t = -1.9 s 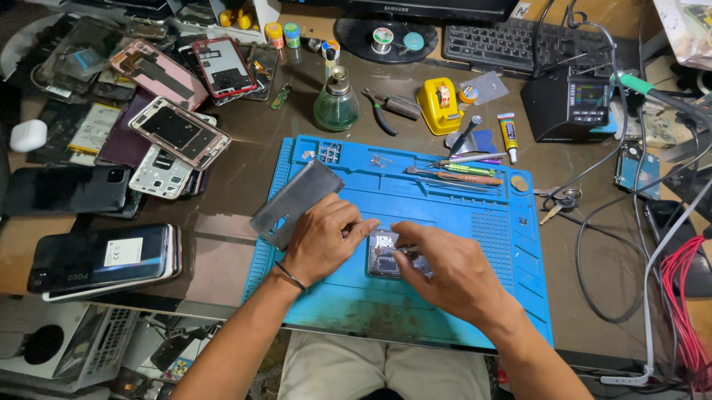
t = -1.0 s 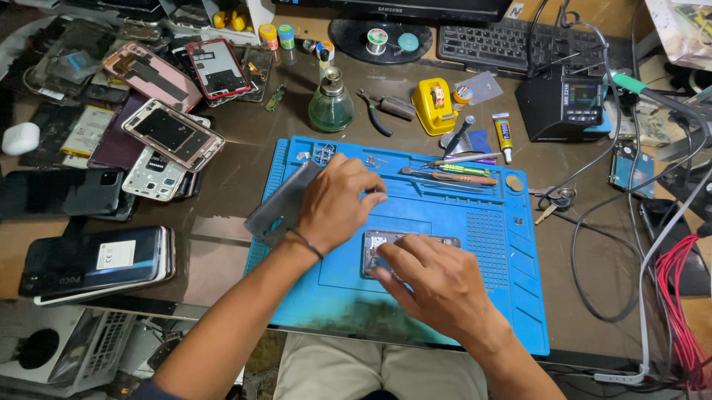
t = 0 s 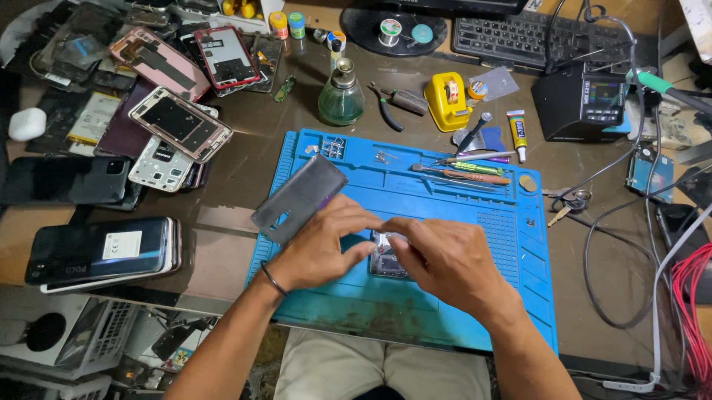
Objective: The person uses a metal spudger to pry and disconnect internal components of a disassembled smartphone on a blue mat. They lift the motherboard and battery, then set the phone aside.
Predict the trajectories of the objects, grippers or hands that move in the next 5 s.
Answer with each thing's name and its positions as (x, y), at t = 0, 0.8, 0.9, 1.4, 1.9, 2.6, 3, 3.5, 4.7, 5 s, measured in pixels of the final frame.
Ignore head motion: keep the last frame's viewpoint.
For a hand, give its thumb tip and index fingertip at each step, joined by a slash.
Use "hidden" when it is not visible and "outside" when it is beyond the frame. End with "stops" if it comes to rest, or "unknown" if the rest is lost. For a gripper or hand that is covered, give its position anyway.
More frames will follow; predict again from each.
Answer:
silver precision screwdriver: (400, 250) (394, 250) (400, 248) (413, 246) (415, 246) (417, 260) (416, 265) hidden (408, 266) (410, 264)
left hand: (375, 245)/(387, 227) (378, 273)/(375, 245) (380, 271)/(375, 244) (384, 267)/(377, 253) (383, 267)/(375, 251) (373, 262)/(372, 253) (377, 285)/(382, 248) (394, 278)/(402, 274) (383, 285)/(370, 264) (388, 285)/(381, 263)
right hand: (397, 234)/(383, 222) (400, 236)/(387, 222) (406, 237)/(392, 222) (412, 236)/(405, 218) (416, 236)/(410, 217) (421, 245)/(408, 228) (417, 254)/(407, 239) (388, 268)/(392, 272) (412, 274)/(392, 247) (419, 279)/(398, 246)

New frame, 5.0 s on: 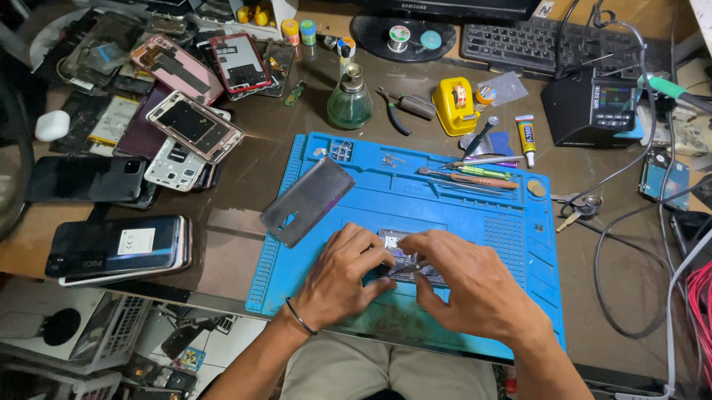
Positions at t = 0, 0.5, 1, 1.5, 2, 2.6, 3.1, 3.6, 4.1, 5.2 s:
silver precision screwdriver: (416, 266) (415, 268) (421, 271) (428, 269) (432, 269) (448, 270) (425, 270) (425, 265) (437, 269) (431, 276)
left hand: (394, 287)/(387, 264) (395, 278)/(387, 275) (391, 283)/(388, 270) (393, 288)/(389, 266) (394, 280)/(384, 275) (383, 263)/(387, 272) (396, 263)/(393, 267) (390, 260)/(385, 263) (410, 182)/(410, 167) (401, 268)/(403, 256)
right hand: (425, 280)/(404, 247) (404, 273)/(406, 248) (410, 286)/(405, 249) (414, 276)/(416, 239) (422, 274)/(428, 232) (437, 274)/(441, 234) (412, 270)/(414, 255) (428, 269)/(438, 271) (447, 280)/(431, 255) (434, 273)/(408, 251)

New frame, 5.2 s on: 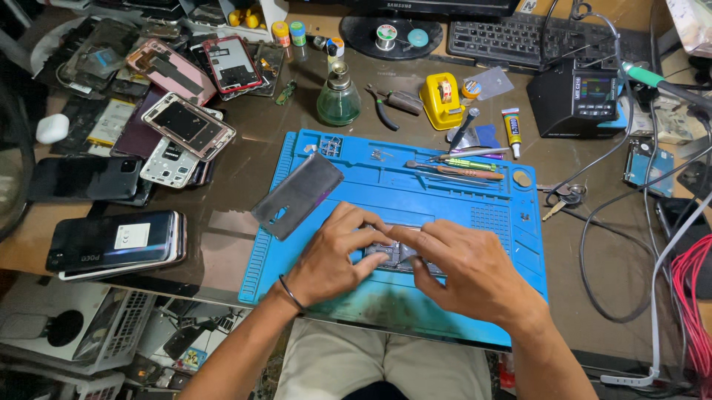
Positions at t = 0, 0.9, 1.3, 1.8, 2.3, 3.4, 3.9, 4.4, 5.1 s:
silver precision screwdriver: (412, 259) (419, 253) (417, 255) (391, 250) hidden (380, 247) (382, 244) (386, 246) (394, 248)
left hand: (386, 255)/(387, 244) (394, 272)/(390, 255) (384, 276)/(384, 252) (363, 271)/(359, 246) (376, 261)/(369, 261) (366, 273)/(368, 248) (370, 269)/(369, 245) (370, 271)/(369, 243) (366, 277)/(365, 247)
right hand: (415, 257)/(389, 236) (425, 245)/(405, 227) (420, 243)/(403, 227) (391, 244)/(377, 229) (356, 245)/(346, 237) (376, 251)/(368, 235) (381, 247)/(368, 230) (372, 254)/(364, 231) (381, 254)/(377, 232)

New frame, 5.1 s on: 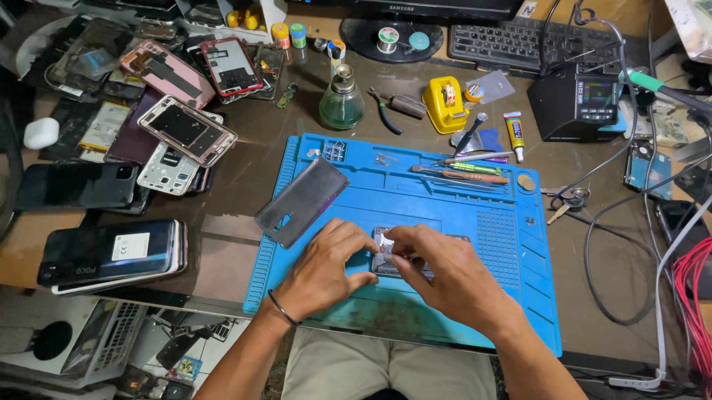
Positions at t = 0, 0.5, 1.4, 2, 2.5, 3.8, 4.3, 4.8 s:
silver precision screwdriver: (407, 256) (411, 256) (424, 248) (421, 247) (418, 246) (415, 236) (415, 248) (424, 253)
left hand: (375, 284)/(374, 254) (374, 281)/(375, 256) (380, 278)/(384, 233) (379, 278)/(385, 231) (377, 279)/(382, 225) (378, 278)/(384, 226) (380, 278)/(387, 226) (382, 281)/(390, 235)
right hand: (394, 263)/(389, 239) (401, 266)/(395, 234) (420, 252)/(417, 221) (394, 244)/(419, 247) (416, 245)/(401, 232) (410, 239)/(395, 222) (409, 257)/(396, 222) (425, 258)/(411, 232)

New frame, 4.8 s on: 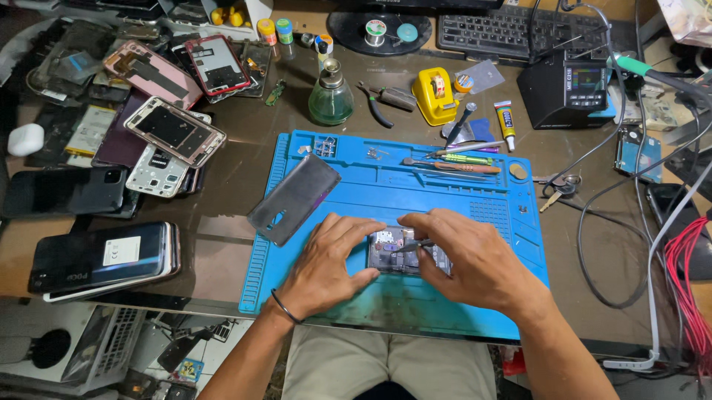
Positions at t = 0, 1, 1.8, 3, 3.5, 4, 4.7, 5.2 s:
silver precision screwdriver: (416, 246) (445, 252) (534, 253) (518, 254) (479, 264) stops
left hand: (377, 276)/(383, 229) (403, 268)/(405, 263) (385, 179)/(385, 176) (389, 279)/(396, 225) (386, 287)/(390, 225) (393, 286)/(397, 243) (401, 284)/(397, 260) (397, 285)/(398, 237)
right hand: (418, 250)/(403, 225) (445, 255)/(446, 219) (529, 250)/(546, 216) (521, 250)/(528, 217) (459, 267)/(465, 239) (458, 267)/(464, 239) (460, 268)/(466, 239) (458, 271)/(461, 246)

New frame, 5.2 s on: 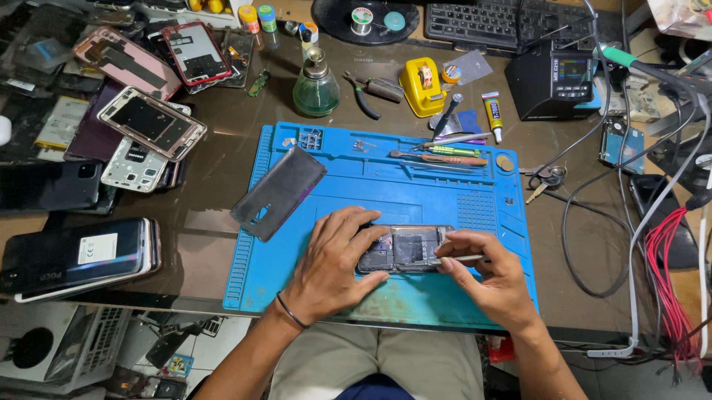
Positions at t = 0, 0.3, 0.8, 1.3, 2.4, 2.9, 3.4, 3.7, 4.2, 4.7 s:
silver precision screwdriver: (463, 259) (443, 266) (429, 264) (427, 267) (424, 267) (420, 266) (426, 258) (425, 240) (399, 235) (380, 230)
left hand: (385, 279)/(386, 231) (389, 274)/(382, 228) (389, 271)/(385, 226) (385, 276)/(384, 225) (375, 278)/(377, 216) (372, 277)/(369, 212) (371, 276)/(366, 213) (370, 276)/(363, 227) (363, 276)/(364, 217) (361, 276)/(363, 214)
right hand: (446, 264)/(448, 238) (446, 274)/(443, 268) (432, 270)/(426, 256) (434, 271)/(429, 259) (432, 271)/(429, 259) (427, 272)/(425, 258) (434, 272)/(429, 250) (433, 255)/(432, 250) (406, 232)/(411, 231) (380, 223)/(392, 226)

